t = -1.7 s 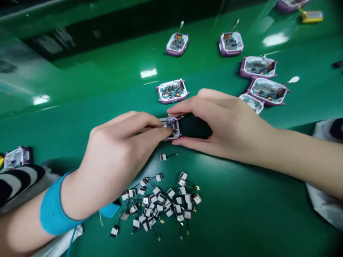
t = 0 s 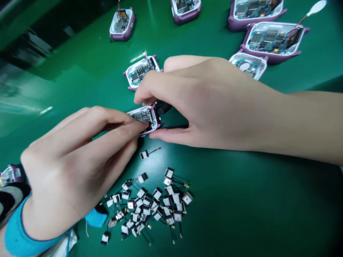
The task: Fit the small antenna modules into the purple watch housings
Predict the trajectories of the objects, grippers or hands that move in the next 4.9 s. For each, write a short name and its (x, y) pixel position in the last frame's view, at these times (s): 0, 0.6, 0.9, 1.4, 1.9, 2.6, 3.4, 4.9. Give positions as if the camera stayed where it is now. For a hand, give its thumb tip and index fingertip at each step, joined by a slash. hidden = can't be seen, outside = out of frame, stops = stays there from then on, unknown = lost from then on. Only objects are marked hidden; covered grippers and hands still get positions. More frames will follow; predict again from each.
purple watch housing: (145, 120) (146, 120) (134, 123) (120, 128) (119, 127) (114, 130) (111, 131) hidden
black pressing tool: (163, 107) (161, 104) hidden hidden (137, 120) (140, 123) (136, 114) hidden
left hand: (138, 143)/(148, 126) (138, 142)/(146, 131) (137, 138)/(144, 132) (130, 135)/(134, 141) (131, 137)/(130, 144) (120, 140)/(133, 141) (128, 137)/(136, 139) unknown
right hand: (153, 133)/(148, 106) (147, 134)/(138, 96) unknown

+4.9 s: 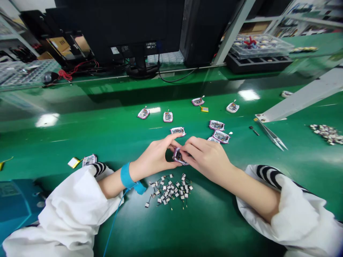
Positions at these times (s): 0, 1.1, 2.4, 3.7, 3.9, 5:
purple watch housing: (181, 156) (177, 152) (153, 155) (103, 123) stops
purple watch housing: (178, 131) (178, 131) hidden (175, 149) stops
left hand: (182, 165)/(185, 135) (184, 161)/(177, 136) (164, 159)/(154, 136) (175, 157)/(178, 140) (178, 168)/(180, 162) (173, 150)/(176, 145)
right hand: (183, 149)/(186, 152) (180, 147)/(180, 145) (166, 141)/(159, 143) (188, 159)/(185, 153) (181, 165)/(180, 164) (181, 154)/(181, 151)

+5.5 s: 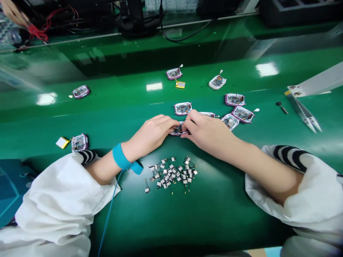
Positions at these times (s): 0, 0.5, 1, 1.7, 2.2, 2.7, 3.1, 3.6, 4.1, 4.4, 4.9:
black pressing tool: hidden hidden hidden hidden hidden hidden hidden (202, 133) (195, 127) (192, 128) (190, 131)
left hand: (175, 129)/(179, 126) (182, 131)/(182, 131) (180, 131)/(179, 131) (180, 134)/(180, 134) (180, 135)/(181, 133) (180, 135)/(181, 134) (181, 134)/(179, 134) (180, 133)/(178, 135) (178, 134)/(176, 135) (176, 134)/(174, 136) (174, 133)/(171, 138)
right hand: (182, 134)/(186, 129) (182, 135)/(179, 123) (181, 135)/(181, 123) (182, 134)/(181, 124) (182, 135)/(182, 124) (181, 136)/(182, 124) (188, 127)/(183, 119) (195, 137)/(188, 129) (195, 131)/(198, 129) (189, 132)/(193, 130) (187, 131)/(191, 132)

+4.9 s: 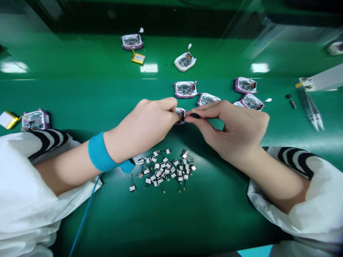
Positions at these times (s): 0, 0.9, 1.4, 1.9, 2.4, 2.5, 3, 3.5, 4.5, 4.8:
purple watch housing: (179, 116) (179, 116) (177, 124) (176, 131) (182, 126) (184, 128) (183, 129) (188, 123) (186, 122) (183, 122)
black pressing tool: (195, 116) (192, 119) (213, 101) hidden hidden hidden hidden hidden hidden hidden
left hand: (171, 119)/(167, 125) (171, 120)/(168, 124) (176, 120)/(183, 111) (173, 142)/(200, 105) (180, 136)/(197, 101) (183, 138)/(199, 100) (187, 144)/(201, 102) (189, 136)/(196, 97) (190, 136)/(190, 101) (185, 138)/(189, 101)
right hand: (190, 116)/(196, 118) (187, 117)/(195, 127) (204, 105)/(207, 104) (178, 134)/(182, 132) (195, 122)/(192, 121) (196, 121)/(195, 122) (192, 121)/(191, 122) (199, 112)/(190, 116) (193, 114)/(190, 111) (189, 113)/(192, 118)

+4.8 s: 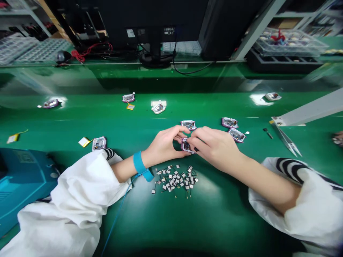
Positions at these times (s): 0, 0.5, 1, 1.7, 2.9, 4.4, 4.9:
purple watch housing: (188, 146) (142, 113) (109, 111) stops
white watch housing: (159, 108) (159, 108) (168, 113) (188, 137) (187, 143) stops
small antenna module: (177, 166) (177, 166) (177, 166) (185, 145) hidden hidden hidden
left hand: (190, 155)/(190, 135) (145, 120)/(135, 102) (147, 125)/(157, 125) (182, 148)/(189, 147) (186, 145)/(186, 146) stops
right hand: (191, 141)/(194, 144) (166, 111)/(157, 96) (169, 119)/(169, 100) (189, 147)/(186, 147) (188, 149)/(194, 137) stops

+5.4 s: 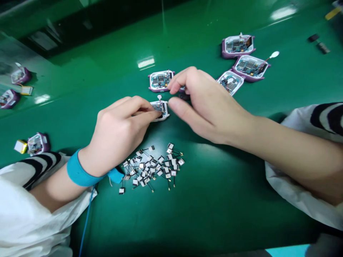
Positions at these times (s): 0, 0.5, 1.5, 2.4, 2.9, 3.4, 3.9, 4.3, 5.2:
black pressing tool: (182, 95) (187, 97) (188, 96) (168, 106) (166, 111) (163, 108) (166, 108) (168, 112) (184, 87)
left hand: (155, 118)/(161, 116) (154, 117)/(159, 116) (153, 117)/(159, 116) (152, 116)/(156, 119) (153, 115)/(153, 120) (155, 114)/(156, 120) (157, 120)/(159, 113) (157, 119)/(160, 113) (153, 112)/(156, 111)
right hand: (167, 105)/(170, 96) (176, 104)/(168, 98) (180, 108)/(179, 95) (165, 107)/(169, 112) (156, 117)/(169, 120) (161, 106)/(167, 116) (163, 108)/(173, 116) (158, 115)/(174, 116) (167, 109)/(169, 99)

